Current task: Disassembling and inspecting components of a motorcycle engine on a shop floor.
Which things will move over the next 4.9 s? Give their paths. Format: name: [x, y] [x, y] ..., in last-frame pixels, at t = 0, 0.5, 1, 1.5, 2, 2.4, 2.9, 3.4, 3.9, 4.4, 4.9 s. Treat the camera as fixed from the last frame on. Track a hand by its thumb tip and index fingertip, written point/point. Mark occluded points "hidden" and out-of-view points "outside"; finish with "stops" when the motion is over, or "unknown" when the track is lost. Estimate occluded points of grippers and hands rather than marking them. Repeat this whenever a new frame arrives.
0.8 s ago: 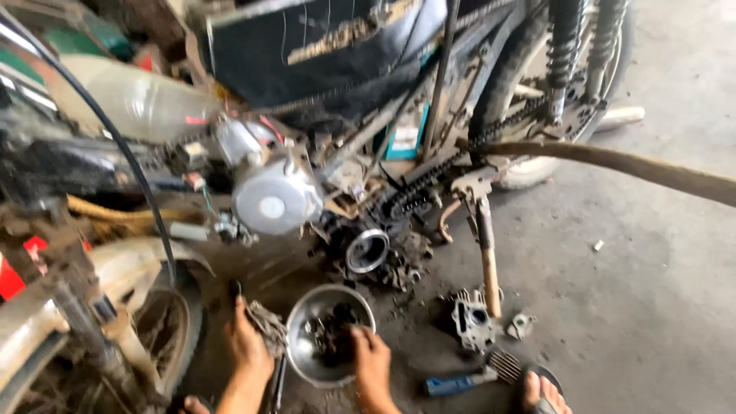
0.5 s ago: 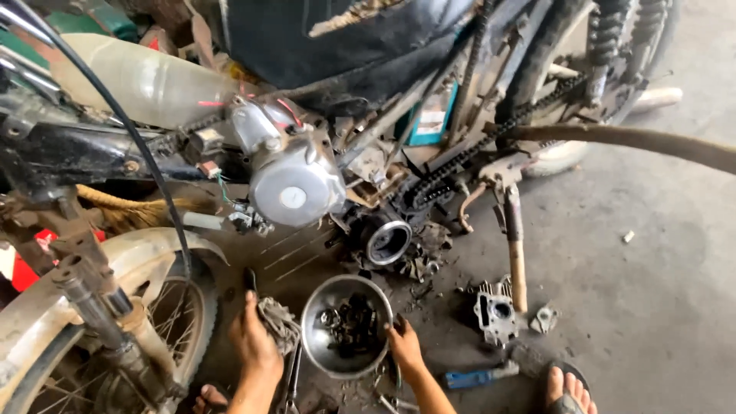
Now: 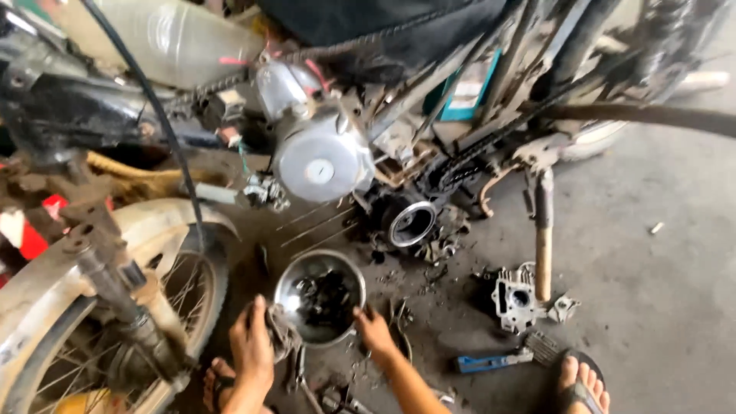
dirty grey rag: [282, 331] [329, 323] [353, 307] [358, 331] hidden hidden hidden hidden hidden [363, 385] [363, 385]
engine cylinder head: [515, 299] [515, 299] [515, 299] [515, 299] [515, 299] [492, 303] [452, 317] stops
finned metal engine cover: [543, 347] [543, 347] [543, 347] [543, 347] [543, 347] [543, 347] [543, 347] [551, 328] [559, 290] [514, 315] [378, 296]
left hand: [262, 300]/[278, 311] [319, 308]/[304, 285] [342, 307]/[348, 309] [361, 317]/[355, 327] [395, 387]/[395, 360] [390, 381]/[396, 374] [391, 378]/[396, 366] [405, 381]/[406, 363] [393, 365]/[403, 354] [419, 324]/[397, 293] [366, 284]/[352, 275]
right hand: [359, 309]/[368, 308] [330, 333]/[317, 351] [355, 323]/[345, 328] [368, 342]/[358, 352] [482, 313]/[538, 302] [457, 326]/[503, 300] [511, 332]/[534, 330] [528, 328]/[550, 329] [543, 299]/[569, 295] [489, 302]/[489, 302] [485, 313]/[499, 302]

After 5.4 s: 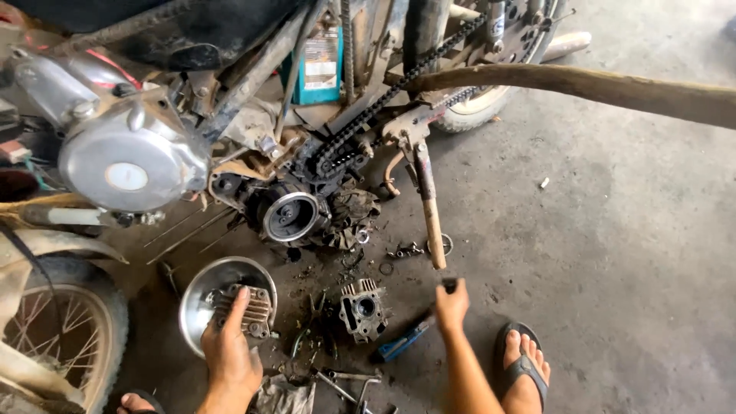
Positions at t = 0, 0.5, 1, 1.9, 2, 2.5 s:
finned metal engine cover: [246, 312] [194, 326] [188, 334] [223, 333] [222, 335] [214, 366]
round metal engine cover: [442, 244] [445, 246] [429, 302] [425, 316] [425, 320] [386, 318]
short dark camshaft: [450, 285] [440, 304] [430, 323] hidden hidden hidden
left hand: [245, 298]/[239, 291] [193, 314]/[202, 311] [189, 313]/[200, 310] [228, 313]/[231, 302] [227, 313]/[233, 303] [237, 319]/[253, 318]
right hand: [442, 290]/[446, 285] [459, 246]/[468, 244] [435, 303]/[432, 288] [427, 298]/[426, 290] [420, 296]/[412, 294] [398, 288]/[390, 298]

